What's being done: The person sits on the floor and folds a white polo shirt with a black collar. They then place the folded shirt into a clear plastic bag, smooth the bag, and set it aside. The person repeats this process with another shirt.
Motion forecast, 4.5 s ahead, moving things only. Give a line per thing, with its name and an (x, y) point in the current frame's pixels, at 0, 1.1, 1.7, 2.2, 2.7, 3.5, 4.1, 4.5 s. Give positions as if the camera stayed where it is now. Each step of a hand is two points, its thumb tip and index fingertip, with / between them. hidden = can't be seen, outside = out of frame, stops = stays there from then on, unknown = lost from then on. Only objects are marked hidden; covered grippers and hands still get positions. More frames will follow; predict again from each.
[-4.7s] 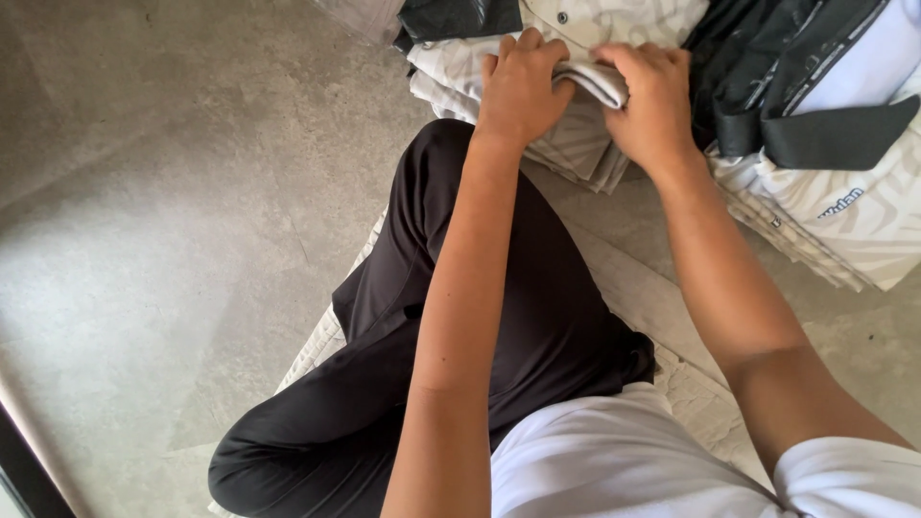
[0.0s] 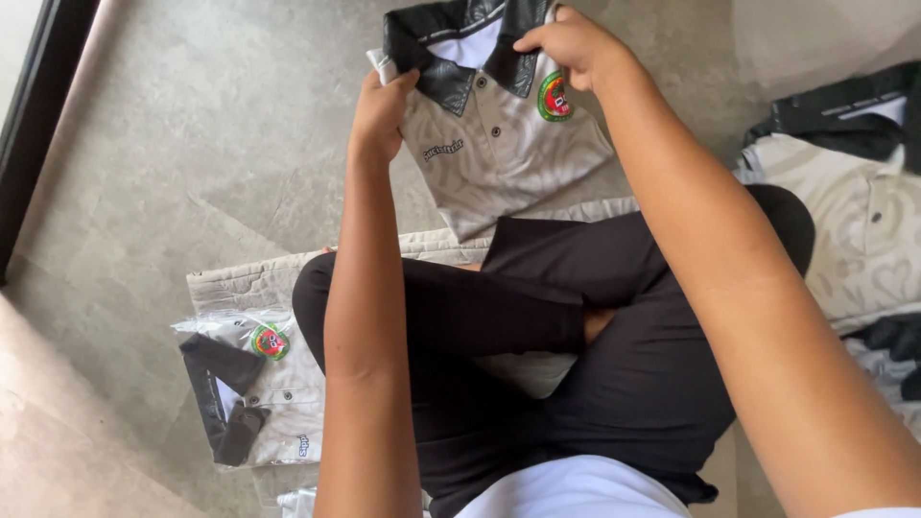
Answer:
white polo shirt with black collar: (497, 127) (496, 105) (493, 106) (493, 101) (493, 105) stops
left hand: (415, 73)/(414, 67) (410, 47)/(395, 38) (400, 41)/(401, 45) (470, 49)/(442, 14) (491, 67)/(466, 31) (444, 69)/(417, 46) (464, 171)/(436, 151) (446, 183)/(414, 175)

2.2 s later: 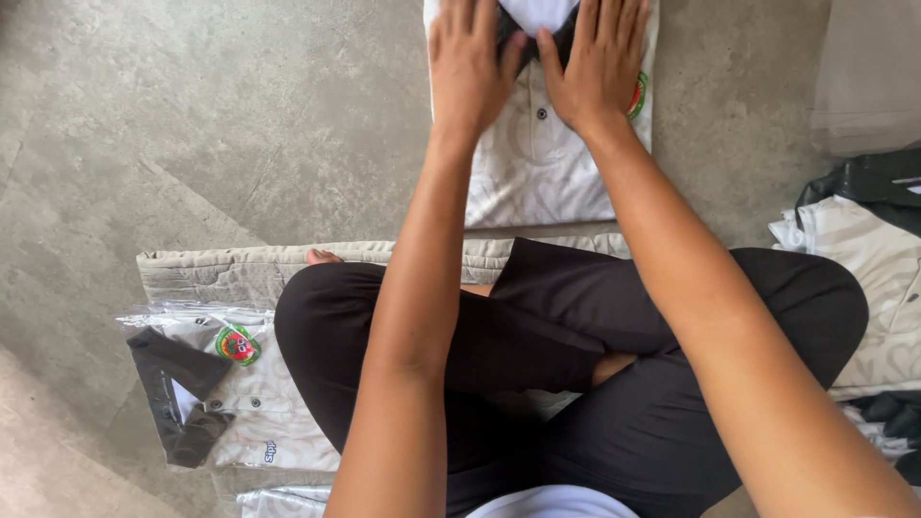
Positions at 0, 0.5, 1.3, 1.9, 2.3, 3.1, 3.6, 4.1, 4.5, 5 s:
white polo shirt with black collar: (541, 108) (539, 110) (539, 110) (542, 108) (540, 111) (537, 109) (541, 110) (538, 98) (546, 150) (546, 150)
left hand: (521, 33)/outside (541, 59)/(518, 7) (482, 52)/(452, 15) (485, 175)/(453, 144) (464, 189)/(425, 170) (456, 205)/(442, 181) (466, 167)/(447, 158) (455, 169)/(433, 142) (524, 211)/(488, 156) (548, 219)/(518, 158)
right hand: (540, 29)/outside (557, 29)/outside (530, 54)/(583, 5) (621, 128)/(643, 101) (617, 166)/(642, 155) (631, 200)/(629, 189) (630, 159)/(646, 149) (627, 155)/(640, 145) (613, 186)/(637, 141) (568, 205)/(597, 144)

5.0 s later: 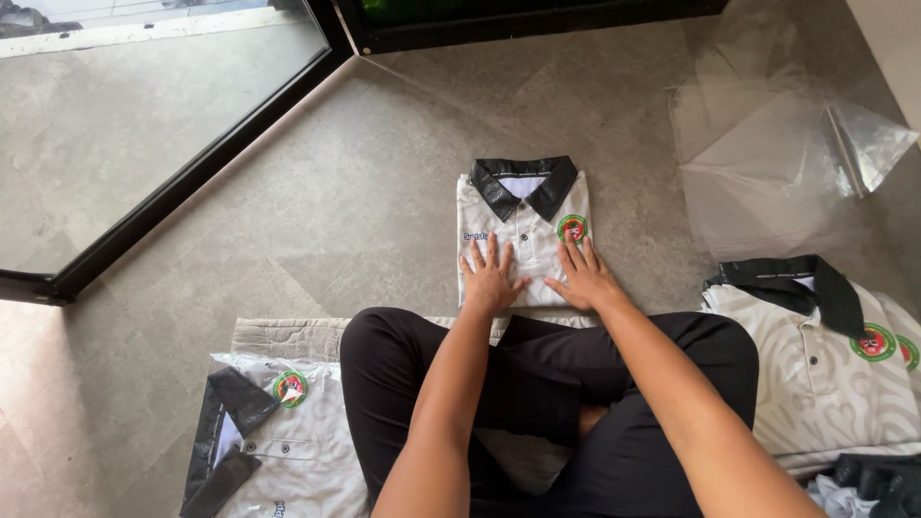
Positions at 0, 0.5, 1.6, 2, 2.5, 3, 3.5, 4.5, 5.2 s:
left hand: (529, 280)/(509, 246) (507, 276)/(493, 246) (476, 279)/(450, 269) (466, 275)/(455, 272) (469, 280)/(455, 273) (504, 273)/(488, 243) (514, 277)/(503, 246) (705, 177)/(708, 155) (695, 160)/(660, 139)
right hand: (544, 280)/(560, 247) (557, 271)/(581, 242) (583, 262)/(596, 267) (578, 262)/(593, 259) (579, 276)/(589, 282) (573, 263)/(587, 234) (552, 276)/(554, 247) (760, 192)/(777, 199) (750, 213)/(738, 208)

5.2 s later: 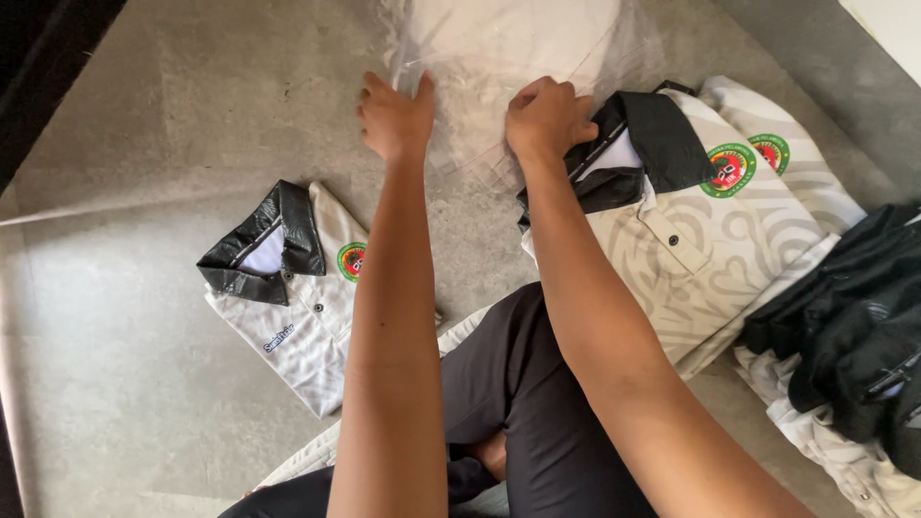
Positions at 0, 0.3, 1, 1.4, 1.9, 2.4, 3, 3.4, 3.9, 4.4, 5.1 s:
clear plastic bag: (504, 72) (489, 79) (439, 142) (396, 208) (313, 301) (300, 315) (287, 297) (290, 309) (296, 309) (238, 350) (236, 402)
left hand: (427, 75)/(369, 75) (411, 91)/(409, 101) (366, 150)/(330, 133) (311, 195)/(314, 182) (246, 355)/(241, 342) (260, 360)/(240, 349) (179, 342)/(192, 341) (172, 365)/(147, 350) (278, 356)/(240, 328) (306, 388)/(283, 351) (327, 390)/(301, 364)
right hand: (530, 105)/(513, 108) (511, 85)/(520, 104) (496, 111)/(533, 100) (463, 166)/(474, 181) (363, 253)/(369, 233) (365, 250)/(361, 231) (362, 239)/(362, 225) (357, 221)/(369, 221) (357, 220)/(366, 194) (355, 312)/(355, 290) (391, 356)/(399, 338)

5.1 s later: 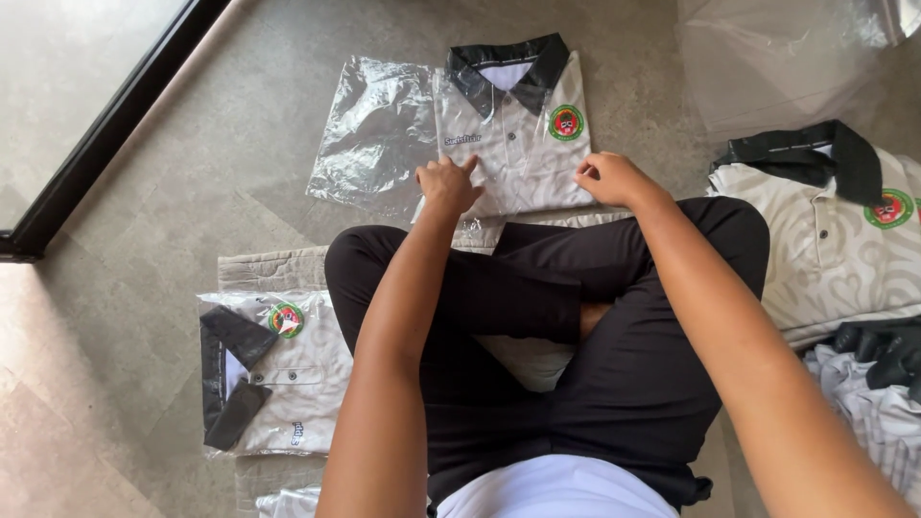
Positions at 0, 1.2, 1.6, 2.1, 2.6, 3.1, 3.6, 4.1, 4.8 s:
clear plastic bag: (424, 144) (433, 140) (452, 133) (527, 123) (541, 140) (546, 138) (550, 134) (549, 118) (538, 128)
left hand: (483, 190)/(474, 161) (495, 177)/(485, 143) (499, 168)/(491, 136) (408, 142)/(394, 126) (412, 164)/(437, 142) (424, 157)/(432, 150) (431, 151)/(434, 151) (429, 122)/(433, 128) (411, 122)/(418, 127)
right hand: (576, 180)/(579, 179) (531, 151)/(545, 133) (534, 150)/(562, 118) (622, 128)/(642, 85) (642, 123)/(631, 127) (660, 138)/(631, 131) (671, 137)/(636, 131) (679, 127)/(651, 124) (643, 117)/(647, 112)

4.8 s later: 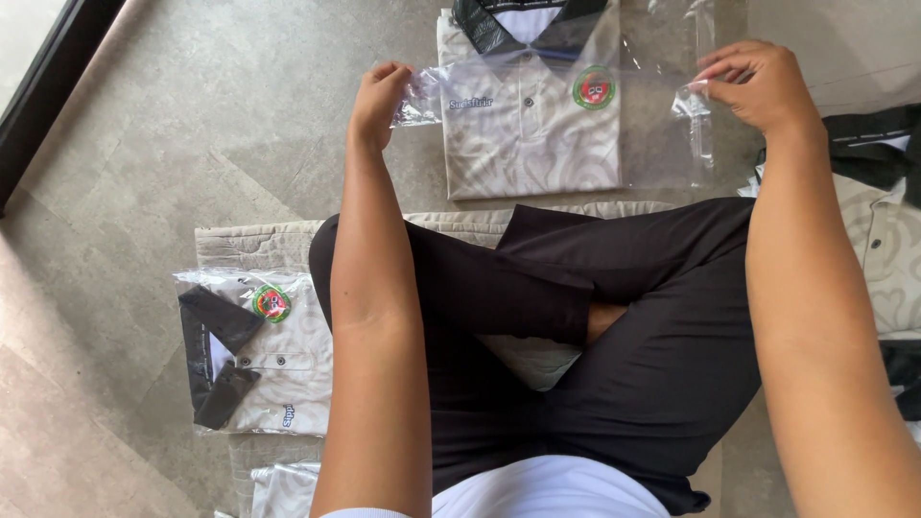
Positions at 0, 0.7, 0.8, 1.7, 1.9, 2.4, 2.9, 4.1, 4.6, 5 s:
clear plastic bag: (561, 94) (573, 93) (573, 96) (563, 87) (564, 84) (550, 89) (514, 92) (449, 84) (434, 93) (414, 108)
left hand: (407, 78)/(416, 85) (414, 91)/(421, 87) (415, 88)/(420, 86) (445, 106)/(426, 91) (426, 84)/(436, 95) (410, 90)/(420, 96) (410, 95)/(394, 89) (476, 95)/(437, 46) (471, 109)/(442, 57) (454, 119)/(431, 78)
right hand: (691, 85)/(697, 79) (715, 61)/(715, 65) (705, 72)/(707, 78) (698, 65)/(694, 88) (702, 65)/(701, 79) (705, 47)/(728, 35) (587, 116)/(587, 71) (586, 101)/(583, 48) (579, 126)/(569, 71) (552, 148)/(537, 98)

